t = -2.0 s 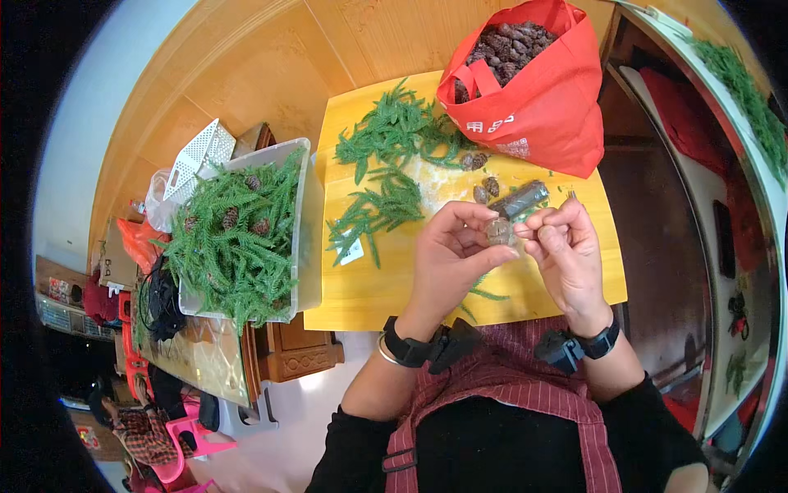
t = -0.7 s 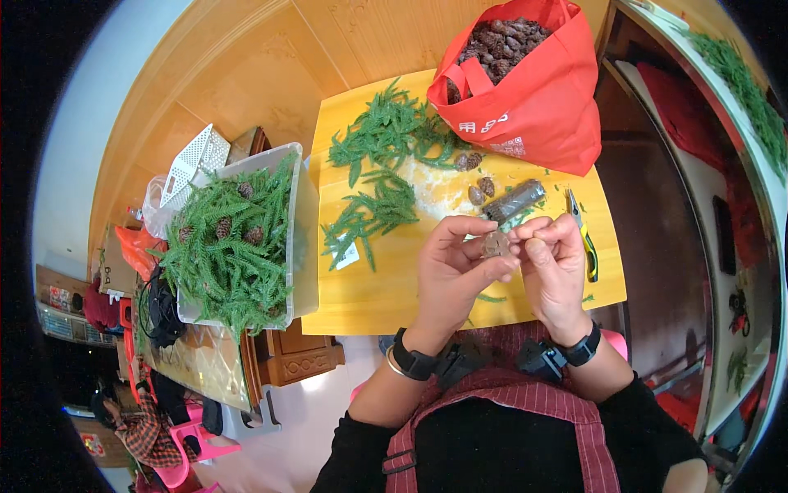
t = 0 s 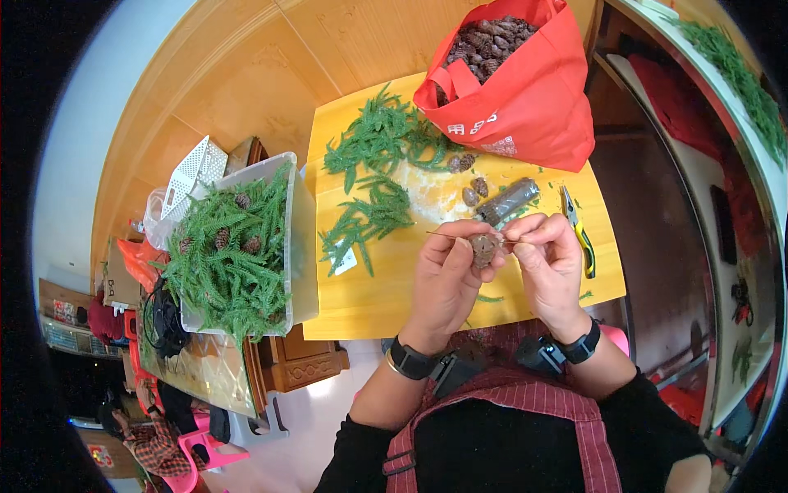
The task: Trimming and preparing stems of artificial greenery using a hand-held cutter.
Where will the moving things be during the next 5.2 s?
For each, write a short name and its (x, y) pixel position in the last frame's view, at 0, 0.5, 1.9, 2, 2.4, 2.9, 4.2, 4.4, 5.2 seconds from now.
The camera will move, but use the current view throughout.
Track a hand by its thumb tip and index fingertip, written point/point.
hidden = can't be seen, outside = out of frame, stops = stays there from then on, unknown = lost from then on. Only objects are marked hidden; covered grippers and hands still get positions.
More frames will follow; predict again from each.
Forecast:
small brown pine cone: (483, 249) (480, 255) (481, 291) (485, 291) (492, 282) (496, 282) (499, 271) (502, 268) (484, 263)
thin brown wire: (465, 238) (466, 243) (498, 288) (501, 289) (496, 259) (503, 265) (509, 257) (511, 256) (505, 259)
left hand: (454, 239)/(481, 225) (452, 244)/(478, 232) (469, 277)/(496, 264) (474, 284)/(496, 268) (485, 280)/(490, 267) (488, 278)/(491, 267) (500, 283)/(495, 261) (497, 275)/(500, 260) (489, 276)/(478, 259)
right hand: (516, 248)/(531, 242) (516, 245)/(528, 241) (499, 304)/(475, 265) (497, 306)/(480, 273) (508, 278)/(494, 269) (512, 276)/(502, 266) (511, 271)/(517, 268) (516, 258)/(516, 258) (573, 251)/(583, 219)

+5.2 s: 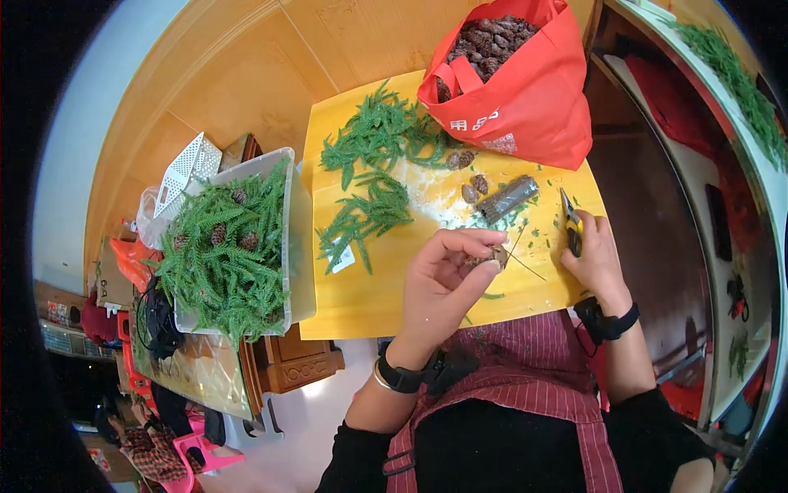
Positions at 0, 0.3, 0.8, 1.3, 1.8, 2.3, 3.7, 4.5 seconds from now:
small brown pine cone: (491, 258) (475, 244) (475, 240) (472, 242) (471, 241) (470, 241) (485, 240) (494, 233)
yellow and black needle-nose pliers: (573, 223) (577, 239) (543, 268) (544, 267) (544, 268) (542, 267) (544, 276) (545, 274)
thin brown wire: (512, 254) (501, 238) (496, 225) stops
left hand: (495, 271)/(485, 254) (480, 252)/(472, 222) (480, 247)/(474, 222) (481, 248)/(475, 224) (481, 249)/(475, 226) (482, 250)/(474, 225) (480, 248)/(471, 229) (483, 245)/(485, 231)
right hand: (573, 248)/(583, 216) (590, 280)/(593, 275) (558, 313)/(568, 300) (560, 308)/(568, 300) (561, 302)/(571, 298) (559, 301)/(569, 295) (564, 316)/(575, 309) (562, 316)/(575, 307)

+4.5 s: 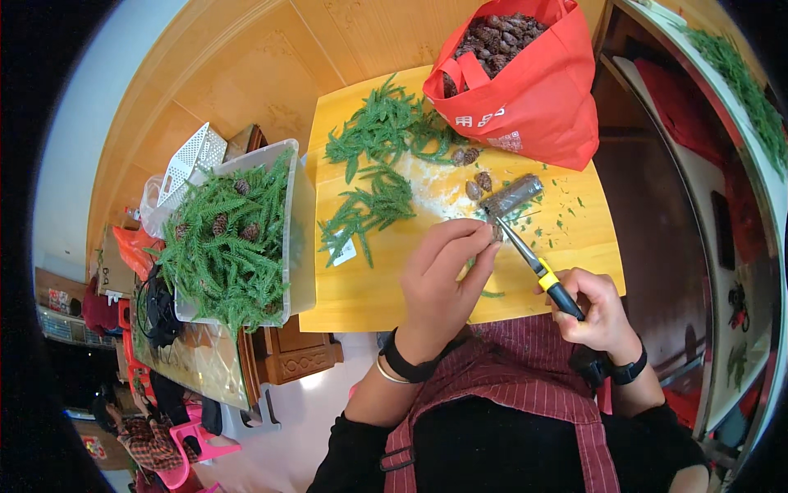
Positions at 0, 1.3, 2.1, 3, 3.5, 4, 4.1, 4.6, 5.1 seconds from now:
small brown pine cone: (494, 232) (511, 266) (505, 265) (542, 254) (527, 294) (538, 285) (540, 283) (551, 274) (519, 298)
yellow and black needle-nose pliers: (544, 275) (574, 235) stops
green artificial fir sprig: (488, 293) hidden hidden (465, 260) (478, 261) (484, 280) (484, 282) (473, 258) (496, 265)
thin brown wire: (495, 218) (524, 250) (519, 239) (564, 231) (544, 266) (533, 270) (531, 271) (520, 277) (509, 282)
left hand: (483, 244)/(484, 230) (499, 273)/(505, 248) (493, 265)/(498, 251) (469, 291)/(456, 283) (454, 280)/(464, 267) (485, 278)/(483, 248) (480, 275)/(479, 256) (468, 273)/(466, 261) (480, 282)/(474, 279)
right hand: (560, 318)/(574, 309) (528, 278)/(518, 250) (525, 252)/(506, 240) (557, 235)/(542, 236) (538, 279)/(524, 289) (527, 291)/(518, 302) (527, 291)/(519, 302) (553, 280)/(546, 267) (513, 310)/(514, 283)

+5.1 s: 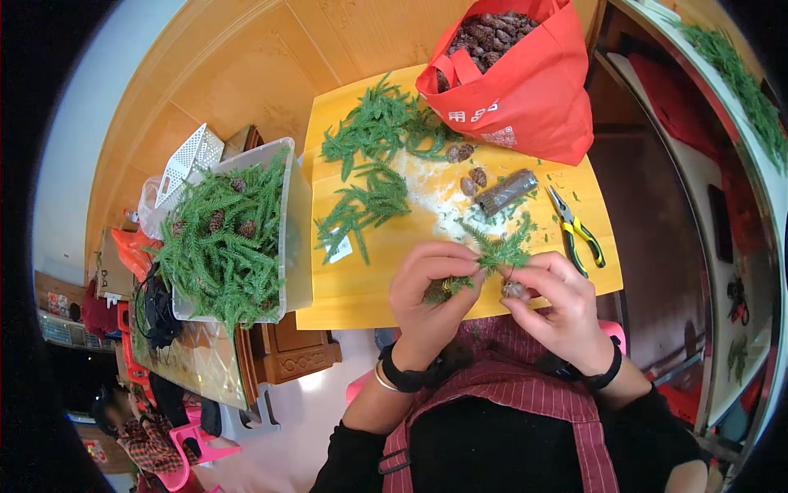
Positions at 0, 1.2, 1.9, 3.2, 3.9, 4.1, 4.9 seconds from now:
small brown pine cone: (515, 290) (509, 266) (515, 264) (505, 320) (497, 322) (498, 319) (496, 314)
green artificial fir sprig: (491, 256) (501, 254) (502, 251) (500, 300) (498, 298) (498, 296) (491, 283)
thin brown wire: (505, 274) hidden hidden hidden (498, 272) (497, 269) (493, 262)
left hand: (476, 273)/(469, 270) (488, 265)/(486, 252) (509, 284)/(491, 262) (503, 318)/(495, 291) (504, 313)/(490, 291) (501, 311)/(488, 289) (505, 284)/(490, 268)
right hand: (509, 302)/(509, 274) (512, 280)/(523, 267) (517, 275)/(528, 264) (515, 290)/(508, 275) (505, 281)/(504, 272) (502, 277)/(504, 270) (507, 271)/(517, 262)

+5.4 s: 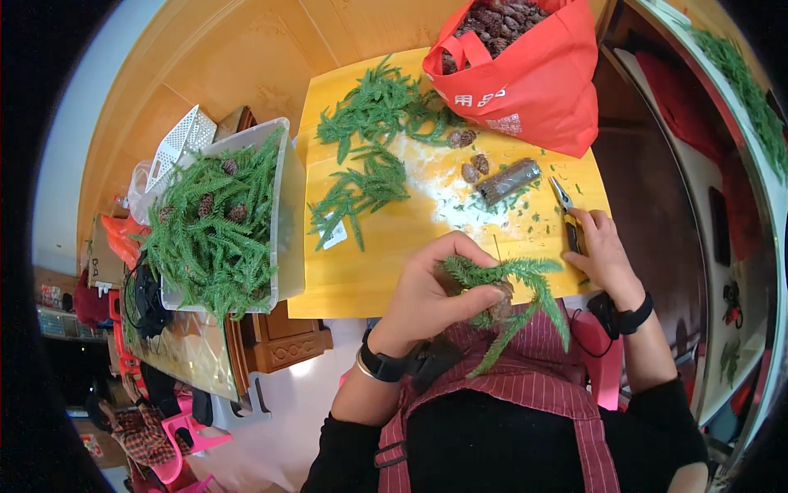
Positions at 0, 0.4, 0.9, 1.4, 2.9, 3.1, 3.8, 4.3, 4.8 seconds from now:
small brown pine cone: (500, 304) (478, 323) (473, 329) (472, 335) (479, 325) (476, 331) (472, 337) (466, 340) (475, 327)
yellow and black needle-nose pliers: (570, 214) (592, 236) (571, 278) (569, 290) (570, 282) (569, 287) (569, 287) (570, 288) (572, 282)
green artificial fir sprig: (507, 276) (501, 300) (500, 307) (498, 314) (500, 298) (501, 308) (500, 315) (495, 318) (499, 299)
thin brown wire: (497, 249) (501, 268) (502, 274) (505, 281) (505, 275) (511, 277) (509, 283) (504, 287) (507, 275)
left hand: (497, 296)/(489, 265) (478, 308)/(479, 281) (475, 312)/(479, 285) (480, 317)/(485, 291) (483, 311)/(479, 286) (480, 317)/(481, 291) (477, 323)/(478, 296) (471, 326)/(477, 300) (482, 314)/(474, 284)
right hand: (571, 253)/(579, 213) (602, 266)/(597, 264) (587, 306)/(592, 294) (583, 305)/(598, 293) (582, 305)/(606, 293) (579, 304)/(608, 293) (584, 305)/(596, 290) (580, 309)/(600, 292) (584, 304)/(605, 289)

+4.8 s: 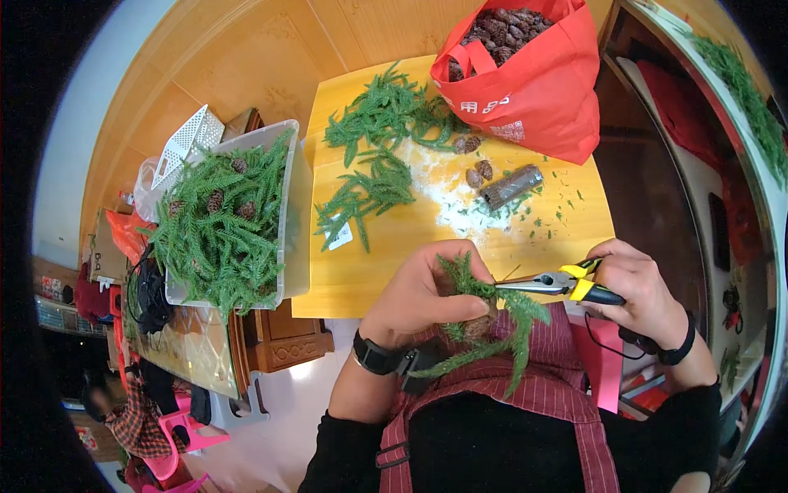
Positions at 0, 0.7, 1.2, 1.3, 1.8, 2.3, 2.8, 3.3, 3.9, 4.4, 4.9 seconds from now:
small brown pine cone: (478, 324) (481, 308) (473, 329) (473, 329) (486, 300) (485, 294) (481, 306) (476, 319) (488, 302) (479, 323) (491, 301)
yellow and black needle-nose pliers: (571, 282) (575, 275) (565, 277) (563, 276) (571, 266) (574, 260) (567, 263) (566, 268) (569, 264) (567, 270) (572, 259)
green artificial fir sprig: (501, 297) (498, 275) (501, 302) (501, 302) (501, 271) (497, 263) (502, 280) (499, 294) (502, 273) (501, 298) (504, 269)
thin brown wire: (508, 275) (500, 255) (510, 273) (511, 271) (501, 244) (499, 240) (501, 255) (501, 270) (497, 257) (501, 271) (502, 247)
left hand: (485, 312)/(477, 283) (484, 295)/(475, 268) (481, 303)/(478, 283) (480, 303)/(478, 284) (491, 291)/(480, 263) (490, 277)/(479, 254) (484, 292)/(476, 266) (482, 302)/(478, 277) (491, 292)/(482, 265) (480, 301)/(481, 276) (494, 289)/(481, 259)
right hand: (583, 305)/(604, 290) (587, 312)/(595, 289) (576, 315)/(582, 289) (572, 314)/(581, 289) (580, 294)/(599, 280) (586, 296)/(601, 276) (579, 299)/(587, 277) (577, 301)/(591, 279) (581, 301)/(597, 285) (575, 305)/(590, 283) (584, 296)/(599, 279)

